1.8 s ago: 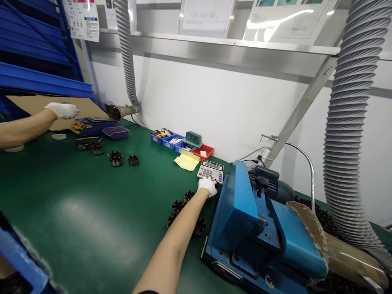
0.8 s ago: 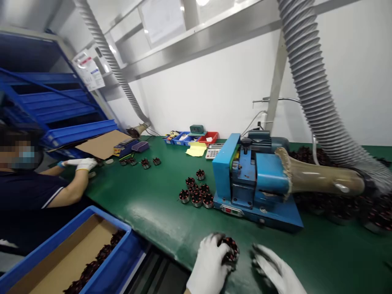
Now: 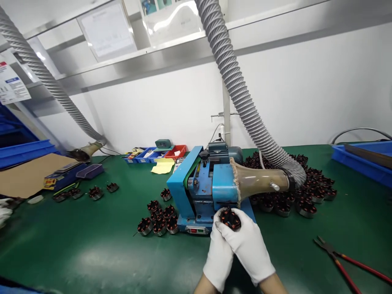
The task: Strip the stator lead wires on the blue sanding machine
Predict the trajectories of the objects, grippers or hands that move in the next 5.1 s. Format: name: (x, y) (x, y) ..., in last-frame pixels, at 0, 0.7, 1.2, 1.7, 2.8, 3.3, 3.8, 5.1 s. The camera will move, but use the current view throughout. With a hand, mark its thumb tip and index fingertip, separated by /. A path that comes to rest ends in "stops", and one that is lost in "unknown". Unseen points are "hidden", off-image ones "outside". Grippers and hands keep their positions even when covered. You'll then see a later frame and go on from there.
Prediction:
black stator with copper windings: (230, 220) (231, 249) (231, 277) (239, 287) (232, 221) (227, 275) (227, 286) (239, 291)
left hand: (228, 224)/(223, 211) (226, 250)/(221, 230) outside/(229, 254) outside/(234, 257) (229, 218)/(228, 210) (220, 247)/(229, 248) outside/(228, 261) outside/(237, 271)
right hand: (222, 220)/(226, 211) (220, 252)/(225, 231) (246, 253)/(255, 282) (249, 231)/(248, 231) (219, 213)/(221, 210) (247, 280)/(236, 250) (233, 286)/(233, 267) (245, 272)/(247, 274)

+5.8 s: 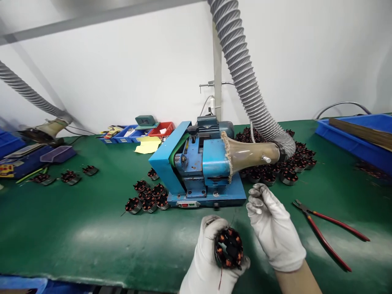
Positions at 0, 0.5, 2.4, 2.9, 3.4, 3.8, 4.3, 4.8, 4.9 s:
black stator with copper windings: (228, 248) (219, 196) (42, 189) stops
black stator with copper windings: (134, 206) (134, 206) (138, 243) (210, 231) (219, 191) (219, 188) (224, 230) (223, 243) (228, 247)
left hand: (237, 255)/(227, 223) (221, 196)/(212, 188) (143, 256)/(144, 234) (213, 234)/(207, 220) (220, 193)/(214, 185) (221, 187)/(215, 182) (230, 236)/(219, 211) (243, 272)/(227, 219) (243, 274)/(230, 221)
right hand: (256, 196)/(253, 194) (213, 194)/(216, 185) unknown

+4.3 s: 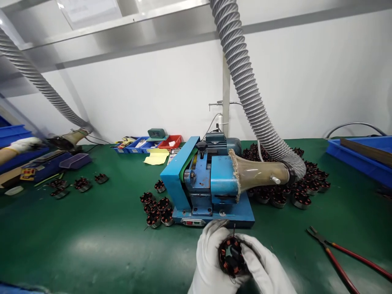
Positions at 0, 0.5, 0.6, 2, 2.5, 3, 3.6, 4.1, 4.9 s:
black stator with copper windings: (233, 256) (234, 275) (240, 281) (228, 209) (222, 262) outside (231, 287) (224, 208) (149, 258)
left hand: (239, 263)/(227, 233) outside/(236, 242) outside/(239, 246) (226, 212)/(227, 204) (245, 285)/(229, 239) (225, 258)/(241, 262) (239, 281)/(225, 238) (228, 214)/(222, 202) (162, 244)/(190, 241)
right hand: (243, 248)/(235, 242) (255, 254)/(247, 227) (252, 250)/(243, 226) (220, 210)/(222, 203) outside/(249, 238) (270, 248)/(264, 265) (257, 240)/(253, 224) (221, 209)/(224, 201) unknown

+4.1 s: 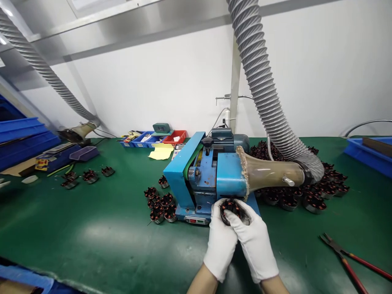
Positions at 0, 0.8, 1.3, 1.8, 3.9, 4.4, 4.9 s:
black stator with copper windings: (232, 212) (167, 259) (74, 189) stops
black stator with copper windings: (157, 216) (157, 216) (157, 216) (165, 253) (237, 273) (248, 293) (235, 225)
left hand: (234, 215)/(228, 202) (164, 243)/(193, 242) (116, 230)/(107, 221) (169, 263)/(170, 245) outside/(236, 247) outside/(242, 255) (232, 223)/(230, 211)

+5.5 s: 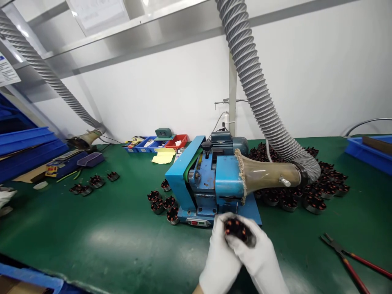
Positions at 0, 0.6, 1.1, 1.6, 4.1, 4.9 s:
black stator with copper windings: (238, 231) (241, 287) (243, 293) (242, 292) (84, 195) (84, 195)
black stator with copper windings: (158, 207) (158, 207) (158, 207) (158, 207) (183, 276) (233, 209)
left hand: (242, 236)/(233, 217) (243, 258)/(253, 272) (234, 251)/(239, 256) outside/(236, 251) outside/(179, 256) (232, 215)/(227, 201)
right hand: (229, 232)/(232, 217) (265, 264)/(265, 275) (275, 272)/(269, 282) (281, 229)/(275, 223) (227, 275)/(224, 270) (224, 205)/(228, 204)

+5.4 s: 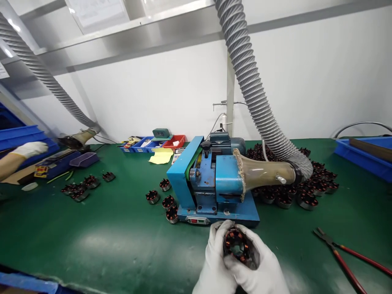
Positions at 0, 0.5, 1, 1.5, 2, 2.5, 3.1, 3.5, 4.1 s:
black stator with copper windings: (238, 246) (232, 273) (240, 268) (233, 210) (235, 241) (244, 284) (236, 271) (243, 293) (246, 292)
left hand: (234, 252)/(232, 224) outside/(228, 243) (245, 288)/(239, 246) (231, 212)/(231, 202) (245, 255)/(231, 223) (241, 262)/(240, 258) (223, 264)/(231, 238) (237, 268)/(233, 250) outside/(236, 253)
right hand: (231, 247)/(233, 226) (281, 238)/(276, 248) (277, 216)/(274, 213) (223, 211)/(226, 202) (240, 254)/(234, 222) (247, 270)/(250, 269) outside/(260, 254) (283, 244)/(271, 234) (277, 233)/(271, 222)

